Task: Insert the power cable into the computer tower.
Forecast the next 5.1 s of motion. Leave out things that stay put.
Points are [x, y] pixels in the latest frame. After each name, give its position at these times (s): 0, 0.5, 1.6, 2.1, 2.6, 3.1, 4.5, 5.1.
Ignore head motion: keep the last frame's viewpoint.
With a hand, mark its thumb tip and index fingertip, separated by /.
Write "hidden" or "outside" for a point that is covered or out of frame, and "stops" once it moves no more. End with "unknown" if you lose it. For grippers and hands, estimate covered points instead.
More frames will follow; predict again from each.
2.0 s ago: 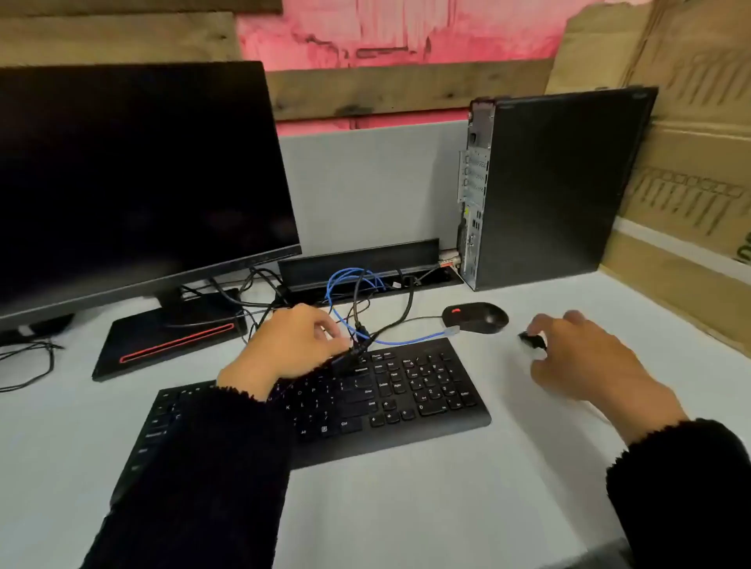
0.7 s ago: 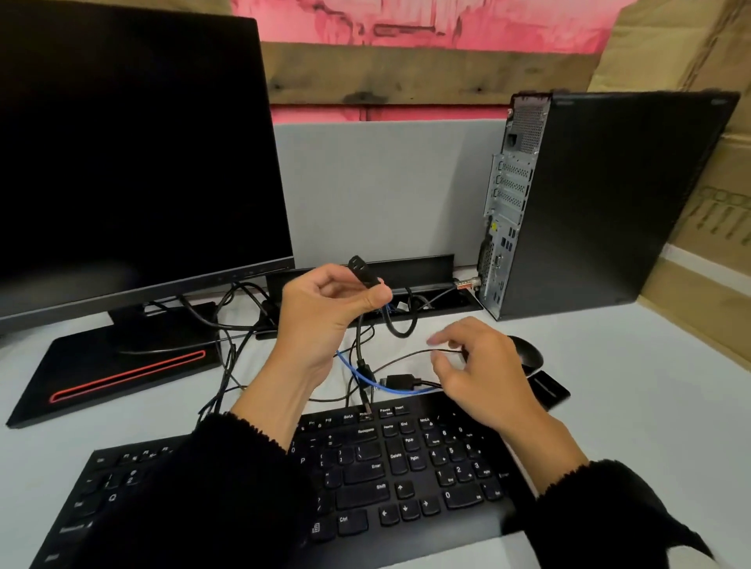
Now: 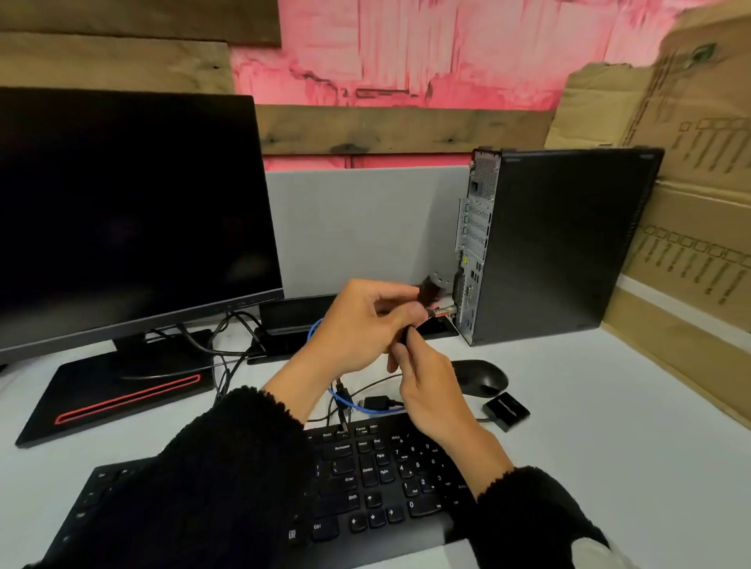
thick black power cable: [420, 303] [413, 257] [420, 207] [414, 230] [412, 229] [411, 245] [404, 230] [406, 233]
left hand: [416, 306]/[424, 296] [423, 262]/[418, 263] [453, 186]/[449, 180] [440, 182]/[442, 212] [444, 175]/[451, 200] [445, 176]/[441, 176] [445, 182]/[454, 194] [463, 183]/[453, 194]
right hand: [396, 343]/[390, 357] [462, 286]/[451, 282] [509, 138]/[504, 162] [510, 137]/[500, 158] stops

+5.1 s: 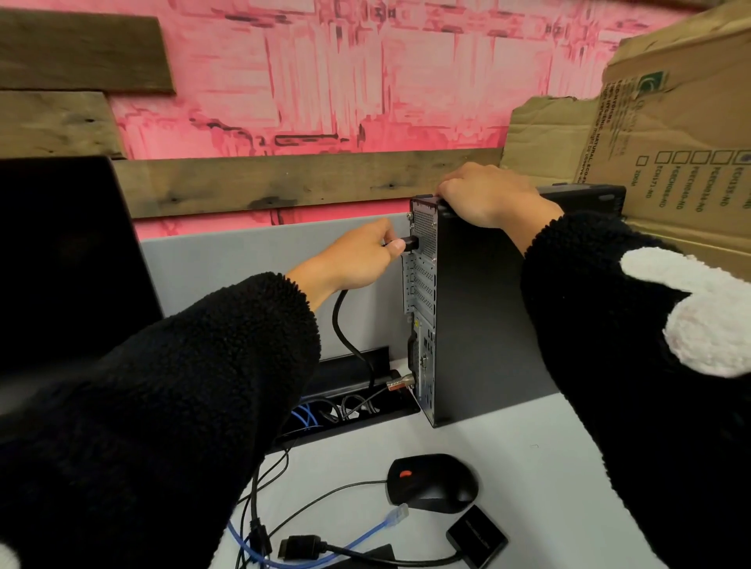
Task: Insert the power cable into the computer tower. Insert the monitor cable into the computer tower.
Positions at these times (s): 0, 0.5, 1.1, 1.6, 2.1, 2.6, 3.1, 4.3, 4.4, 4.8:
thick black power cable: [339, 302] [342, 320] [345, 328] [352, 330] [355, 335] [352, 332] [346, 308] stops
black video adapter with short lead: [476, 536] [476, 536] [476, 536] [476, 536] [476, 536] [476, 536] [476, 536] [463, 521] [458, 520] [358, 498]
black HDMI monitor cable: hidden hidden hidden hidden hidden hidden hidden [212, 492] [203, 470] [141, 502]
left hand: [401, 239]/[391, 251] [400, 236]/[395, 245] [405, 242]/[401, 244] [412, 240]/[407, 244] [410, 242]/[412, 241] [411, 241]/[411, 242] [383, 261]/[366, 248] [218, 456]/[232, 457] [208, 443]/[223, 449] [195, 498]/[212, 468]
right hand: [445, 186]/[444, 204] [451, 188]/[452, 197] [446, 189]/[450, 192] [454, 189]/[460, 190] [453, 187]/[458, 192] [455, 188]/[461, 189] [445, 175]/[441, 160] [306, 484]/[291, 472] [302, 473]/[288, 459] [328, 480]/[321, 470]

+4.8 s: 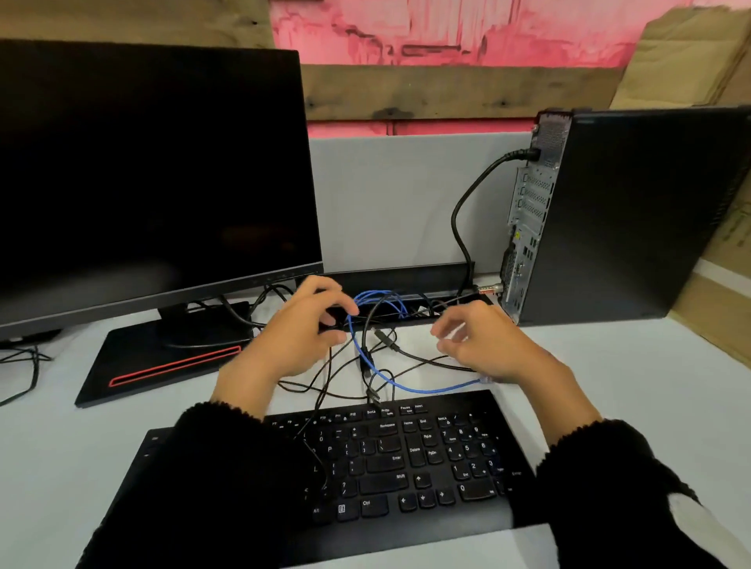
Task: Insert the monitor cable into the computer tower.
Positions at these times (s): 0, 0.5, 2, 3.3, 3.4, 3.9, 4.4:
black video adapter with short lead: [452, 366] [416, 349] [470, 360] [420, 373] [417, 360] [424, 306] [375, 294]
black HDMI monitor cable: [332, 317] [246, 315] [246, 315] [363, 349] [361, 356] [344, 302] [317, 242]
left hand: [344, 336]/[359, 316] [302, 371]/[291, 344] [389, 299]/[391, 270] [311, 326]/[324, 325] [336, 338]/[340, 344] [360, 300]/[312, 311] [286, 238]/[285, 260]
right hand: [440, 341]/[434, 334] [436, 349]/[426, 351] [411, 292]/[412, 289] [440, 352]/[427, 346] [451, 346]/[427, 336] [435, 311]/[448, 309] [372, 295]/[363, 313]

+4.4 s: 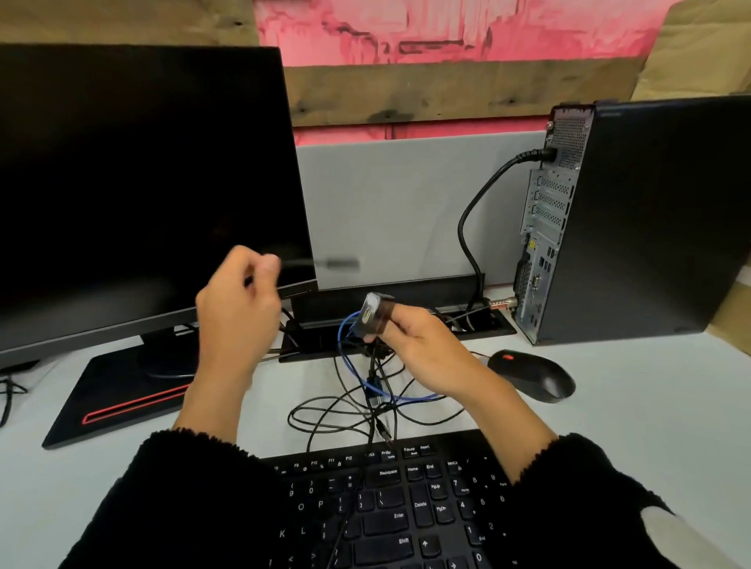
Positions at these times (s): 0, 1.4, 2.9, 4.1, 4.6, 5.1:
black video adapter with short lead: [374, 316] [440, 283] [359, 223] [496, 265] [507, 313] [513, 318]
black HDMI monitor cable: [299, 264] [391, 279] [314, 243] [254, 341] [270, 345] [279, 346]
left hand: [270, 257]/[270, 281] [400, 278]/[402, 259] [339, 239]/[328, 218] [483, 256]/[489, 259] [500, 308]/[499, 312] [505, 317]/[505, 317]
right hand: [369, 318]/[360, 338] [442, 293]/[443, 273] [472, 279]/[470, 296] [520, 268]/[513, 257] [586, 110]/[588, 88] [579, 118]/[586, 110]

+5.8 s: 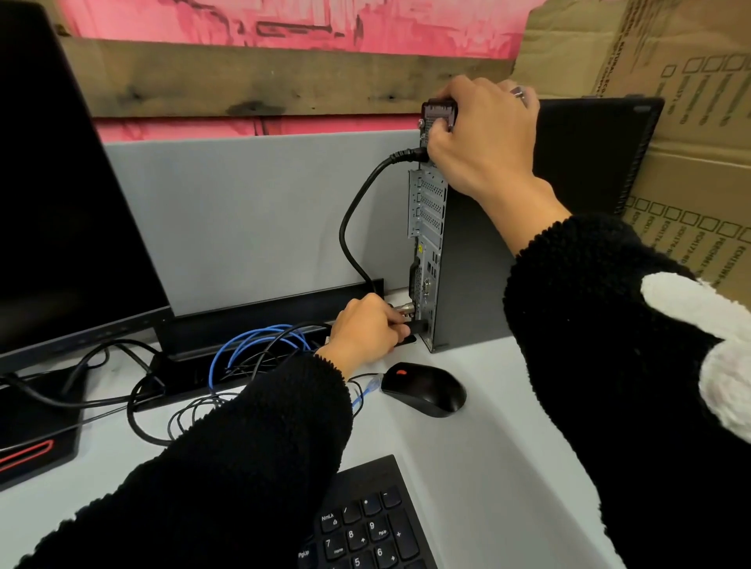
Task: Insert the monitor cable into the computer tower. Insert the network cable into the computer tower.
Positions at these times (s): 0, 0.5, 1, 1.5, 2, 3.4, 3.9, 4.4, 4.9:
black video adapter with short lead: [413, 327] [412, 327] [361, 348] [299, 373] stops
black HDMI monitor cable: [117, 401] [102, 401] [89, 401] stops
blue network cable: [246, 338] [246, 338] [246, 338] [338, 417] [310, 416] [327, 278] [306, 239] [233, 286] [238, 320]
left hand: [402, 331]/[406, 325] [404, 327]/[402, 312] [312, 374]/[312, 376] [309, 458]/[290, 453] [209, 374]/[230, 358] [314, 302]/[303, 312] [304, 266]/[300, 281] [346, 296]/[342, 303] [376, 265]/[383, 266]
right hand: [446, 114]/[445, 105] [444, 135]/[447, 98] [367, 332]/[349, 324] [373, 400]/[347, 405] [360, 400]/[336, 378] [322, 367]/[286, 303] [314, 334]/[317, 311] [353, 303]/[358, 285] [399, 217]/[394, 194]

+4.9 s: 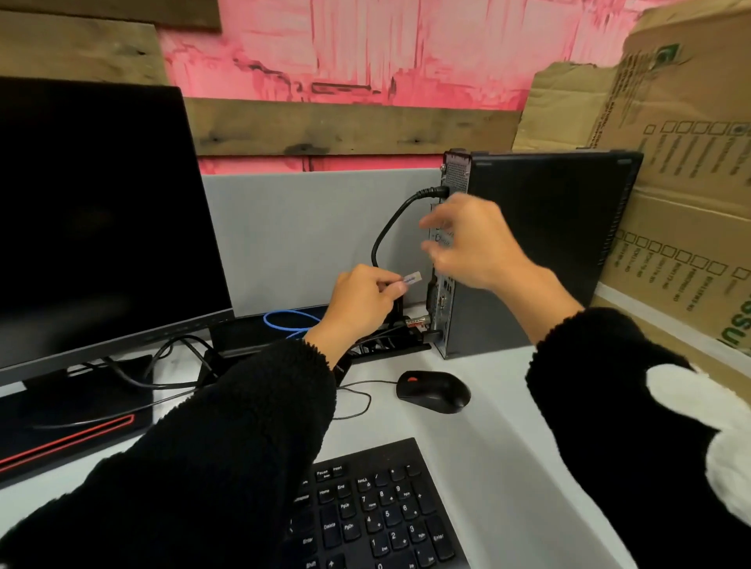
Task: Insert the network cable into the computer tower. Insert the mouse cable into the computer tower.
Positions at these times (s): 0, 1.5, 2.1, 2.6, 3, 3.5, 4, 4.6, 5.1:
blue network cable: [287, 321] [323, 306] [331, 303] [329, 315] [402, 300] [356, 322] stops
thin black mouse cable: [358, 393] [358, 393] [358, 393] [358, 393] [358, 393] [358, 393] [262, 415] [285, 391] [294, 359]
left hand: [403, 281]/[408, 282] [429, 285]/[427, 294] [435, 283]/[426, 299] [436, 287]/[429, 295] [395, 287]/[393, 288] [284, 336]/[264, 333] [243, 396]/[264, 390] [311, 374]/[277, 389] [303, 339]/[309, 331]
right hand: [425, 243]/[420, 225] [468, 152]/[468, 162] [470, 152]/[469, 164] [469, 155]/[468, 162] [457, 192]/[457, 163] [354, 386]/[341, 387] [314, 411]/[319, 414] [325, 392]/[312, 378] [323, 393]/[310, 396]

